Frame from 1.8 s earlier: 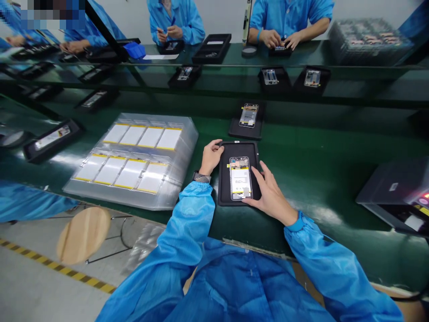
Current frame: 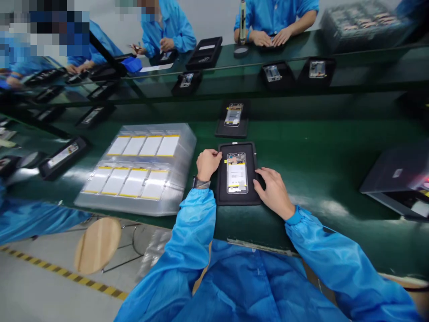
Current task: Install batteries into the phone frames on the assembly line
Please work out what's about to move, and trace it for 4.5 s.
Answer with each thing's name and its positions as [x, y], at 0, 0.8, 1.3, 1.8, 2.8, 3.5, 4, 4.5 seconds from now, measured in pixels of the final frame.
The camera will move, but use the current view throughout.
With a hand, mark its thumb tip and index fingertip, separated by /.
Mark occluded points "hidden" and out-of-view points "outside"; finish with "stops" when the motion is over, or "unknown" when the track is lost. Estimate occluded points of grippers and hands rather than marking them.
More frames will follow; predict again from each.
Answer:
black foam tray: [238, 174] [236, 176] [241, 176] [243, 177] [259, 170] [272, 151] [278, 159] [273, 165]
phone frame with white battery: [237, 173] [234, 174] [238, 173] [240, 174] [260, 167] [275, 154] [281, 164] [276, 167]
left hand: [221, 153]/[219, 156] [219, 150]/[218, 156] [222, 152]/[221, 155] [227, 156]/[225, 163] [251, 175]/[253, 152] [266, 174]/[256, 156] [270, 174]/[264, 162] [267, 171]/[262, 163]

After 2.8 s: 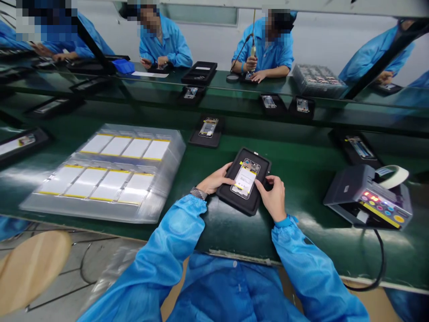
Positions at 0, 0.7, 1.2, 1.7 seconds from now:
black foam tray: [244, 181] [256, 164] [261, 172] [257, 176]
phone frame with white battery: [245, 178] [259, 167] [263, 176] [259, 179]
left hand: [237, 185]/[239, 164] [251, 184]/[243, 167] [254, 184]/[249, 173] [251, 182]/[247, 175]
right hand: [257, 181]/[266, 178] [276, 176]/[275, 171] [272, 179]/[274, 176] [266, 183]/[269, 180]

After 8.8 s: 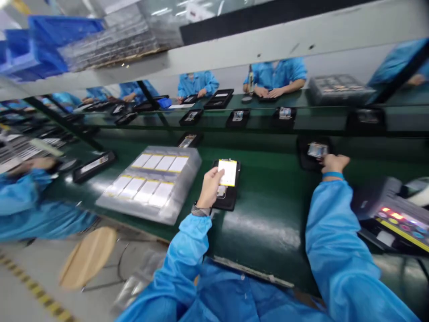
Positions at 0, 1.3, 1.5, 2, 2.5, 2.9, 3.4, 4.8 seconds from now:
open phone frame: [318, 151] [250, 181] [252, 179] [259, 185] [255, 188] [257, 194] [258, 196] [258, 199]
white battery with yellow edges: [227, 173] [250, 183] [252, 182] [258, 186] [254, 190] [256, 197] [257, 199] [258, 202]
left hand: [227, 169]/[227, 172] [251, 183]/[248, 178] [249, 182]/[248, 175] [259, 184]/[258, 183] [257, 182]/[257, 184] [261, 186]/[259, 191] [262, 188]/[260, 192] [262, 189]/[257, 198]
right hand: [325, 155]/[329, 150] [252, 198]/[257, 187] [255, 196]/[259, 186] [258, 193]/[264, 185] [253, 198]/[260, 191] [261, 189]/[263, 192] [263, 188]/[267, 198] [261, 190]/[268, 198]

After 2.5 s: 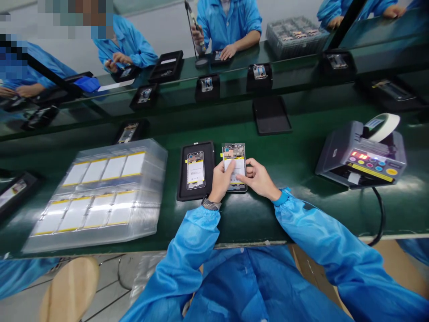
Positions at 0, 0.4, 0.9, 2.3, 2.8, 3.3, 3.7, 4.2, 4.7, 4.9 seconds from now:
open phone frame: [235, 167] [239, 174] [240, 175] [240, 178] [233, 175] [234, 175] [242, 175] stops
white battery with yellow edges: [235, 170] [239, 177] [240, 178] [241, 181] [234, 178] [235, 178] [243, 177] stops
small piece of white tape: hidden hidden hidden hidden [354, 179] [354, 179] [353, 179] [270, 185] [253, 185] [253, 185]
left hand: [236, 160]/[236, 162] [241, 164]/[240, 169] [242, 165]/[241, 170] [243, 166]/[240, 177] [235, 160]/[236, 168] [235, 161]/[237, 169] [246, 171]/[245, 170] [249, 174]/[249, 168] stops
right hand: [235, 179]/[241, 169] [242, 168]/[244, 169] [243, 166]/[249, 174] [242, 168]/[250, 174] [277, 170]/[278, 175] [358, 180]/[358, 189] [354, 181]/[356, 186] [273, 187]/[277, 191] [255, 188]/[260, 193] [255, 188]/[259, 192]

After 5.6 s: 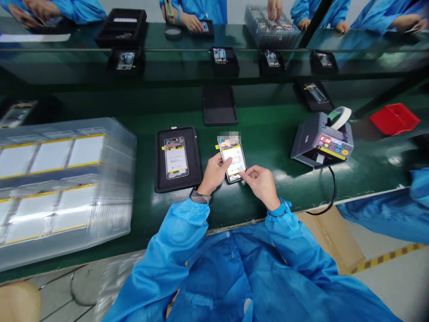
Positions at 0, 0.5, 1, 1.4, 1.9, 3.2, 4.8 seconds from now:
phone frame with white battery: [176, 157] [176, 157] [176, 157] [176, 157] [176, 157] hidden [164, 145]
open phone frame: [232, 160] [234, 160] [221, 152] [227, 142] [219, 149] [197, 94] [189, 105]
white battery with yellow edges: [233, 162] [235, 162] [221, 154] [228, 142] hidden hidden [189, 107]
left hand: [235, 158]/[234, 153] [235, 159]/[236, 154] [221, 151]/[222, 146] [223, 150]/[219, 142] [216, 146]/[230, 151] [209, 100]/[190, 94] [150, 143]/[164, 133]
right hand: [240, 173]/[247, 178] [235, 168]/[239, 170] [223, 168]/[227, 163] [231, 152]/[236, 157] [220, 173]/[222, 161] [231, 157]/[230, 164] [230, 162]/[230, 166]

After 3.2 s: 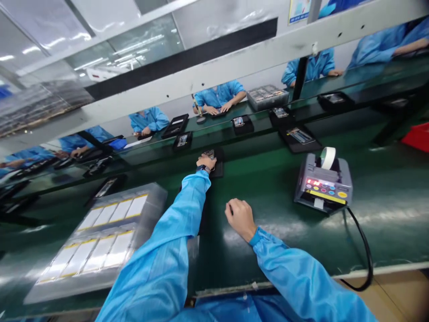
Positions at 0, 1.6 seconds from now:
open phone frame: [208, 156] [195, 169]
left hand: [216, 159]/[204, 157] [168, 199]/[179, 190]

